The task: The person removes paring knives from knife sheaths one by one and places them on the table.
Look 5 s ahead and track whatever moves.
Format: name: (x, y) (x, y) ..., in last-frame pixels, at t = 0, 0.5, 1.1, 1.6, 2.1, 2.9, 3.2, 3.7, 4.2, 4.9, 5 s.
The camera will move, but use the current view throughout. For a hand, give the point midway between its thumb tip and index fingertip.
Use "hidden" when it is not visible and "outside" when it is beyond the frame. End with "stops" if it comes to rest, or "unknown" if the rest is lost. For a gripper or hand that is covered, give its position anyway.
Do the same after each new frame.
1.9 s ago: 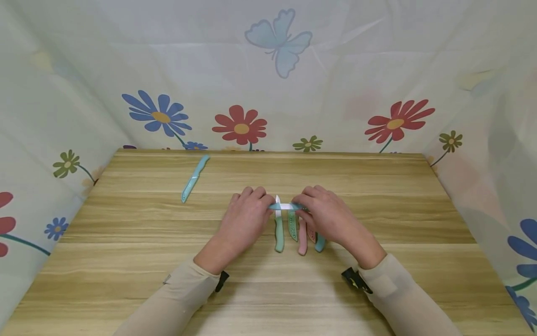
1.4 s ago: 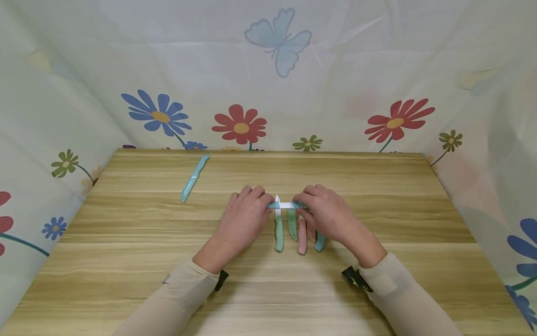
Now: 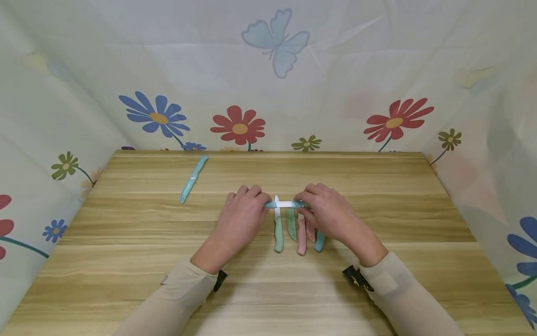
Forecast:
blue-handled paring knife: (275, 204) (274, 204) (273, 204) (273, 204) (272, 204) (272, 203) (272, 203) (271, 203) (270, 201) (267, 199) (266, 199)
left hand: (265, 205) (263, 205) (263, 205) (262, 205) (262, 205) (261, 204) (261, 204) (260, 203) (259, 203) (255, 201) (254, 200)

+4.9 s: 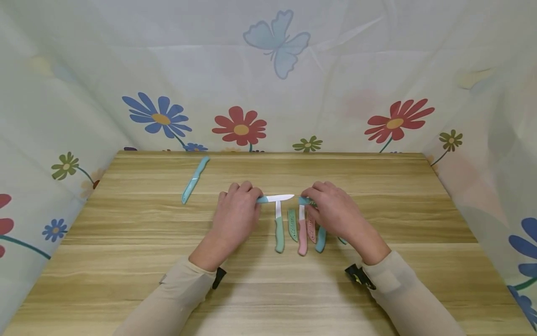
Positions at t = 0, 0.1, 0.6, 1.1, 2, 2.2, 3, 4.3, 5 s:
blue-handled paring knife: (268, 199) (267, 198) (263, 197) (258, 194) (250, 196) (248, 199) (251, 216) (254, 217) (253, 225)
blue knife sheath: (306, 202) (306, 201) (304, 201) (299, 199) (280, 202) (277, 206) (268, 233) stops
left hand: (256, 201) (255, 200) (251, 199) (246, 197) (241, 203) (241, 204) (244, 215) (250, 217) (248, 211)
right hand: (297, 202) (297, 202) (294, 201) (289, 197) (269, 198) (266, 201) (258, 217) (261, 220) (262, 212)

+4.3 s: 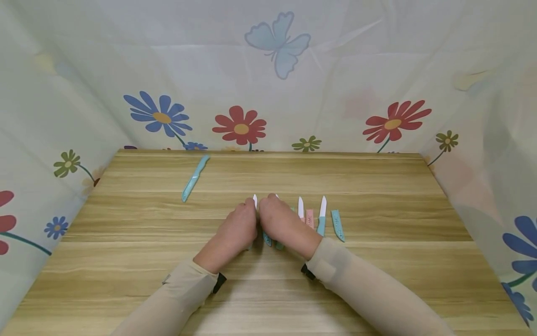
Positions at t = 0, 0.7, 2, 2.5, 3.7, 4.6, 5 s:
blue-handled paring knife: (254, 215) (254, 225) (252, 229) stops
blue-handled paring knife: (196, 175) (196, 175) (196, 175) (206, 163) (208, 186) (217, 201) (218, 198)
blue knife sheath: (189, 189) (189, 189) hidden (190, 191) (207, 198) (225, 200) (226, 199)
left hand: (249, 215) (248, 210) (205, 169) (200, 158) (200, 165) (208, 173) (210, 171)
right hand: (260, 218) (262, 210) (262, 210) (259, 213) (243, 207) (229, 210) (232, 209)

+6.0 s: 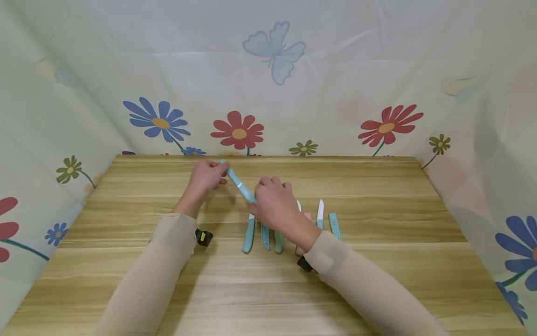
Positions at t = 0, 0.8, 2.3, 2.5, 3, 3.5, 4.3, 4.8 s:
blue-handled paring knife: (237, 182) (253, 190) (269, 193) stops
blue knife sheath: (248, 195) (266, 200) (287, 194) stops
left hand: (224, 167) (235, 176) (248, 189) (247, 189) (246, 182) (257, 187) (260, 197) (260, 198)
right hand: (250, 205) (269, 206) (286, 196) stops

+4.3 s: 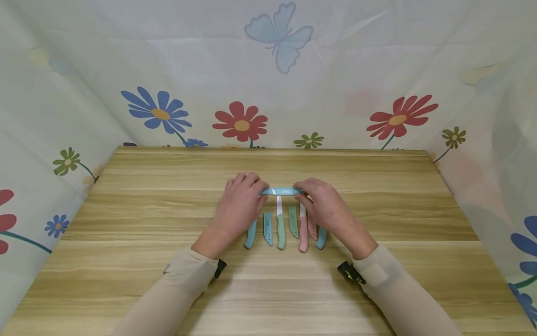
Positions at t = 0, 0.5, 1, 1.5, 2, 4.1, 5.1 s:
blue-handled paring knife: (272, 191) (272, 192) (273, 195) (277, 202) stops
blue knife sheath: (289, 191) (289, 192) (290, 195) (292, 202) (291, 204) hidden (295, 202)
left hand: (262, 193) (262, 194) (264, 197) (269, 203) stops
right hand: (288, 193) (288, 194) (286, 192) (282, 200) (282, 205) unknown

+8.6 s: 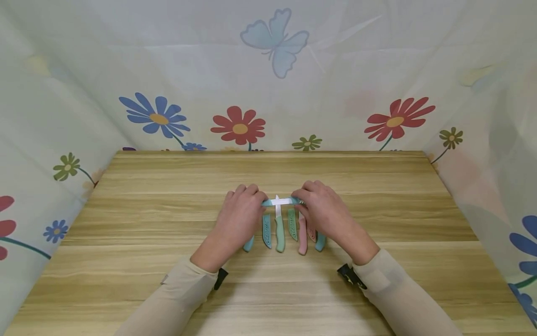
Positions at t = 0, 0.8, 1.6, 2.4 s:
blue-handled paring knife: (271, 203) (268, 201) (263, 199) (257, 198)
left hand: (260, 205) (259, 204) (253, 202) (247, 201)

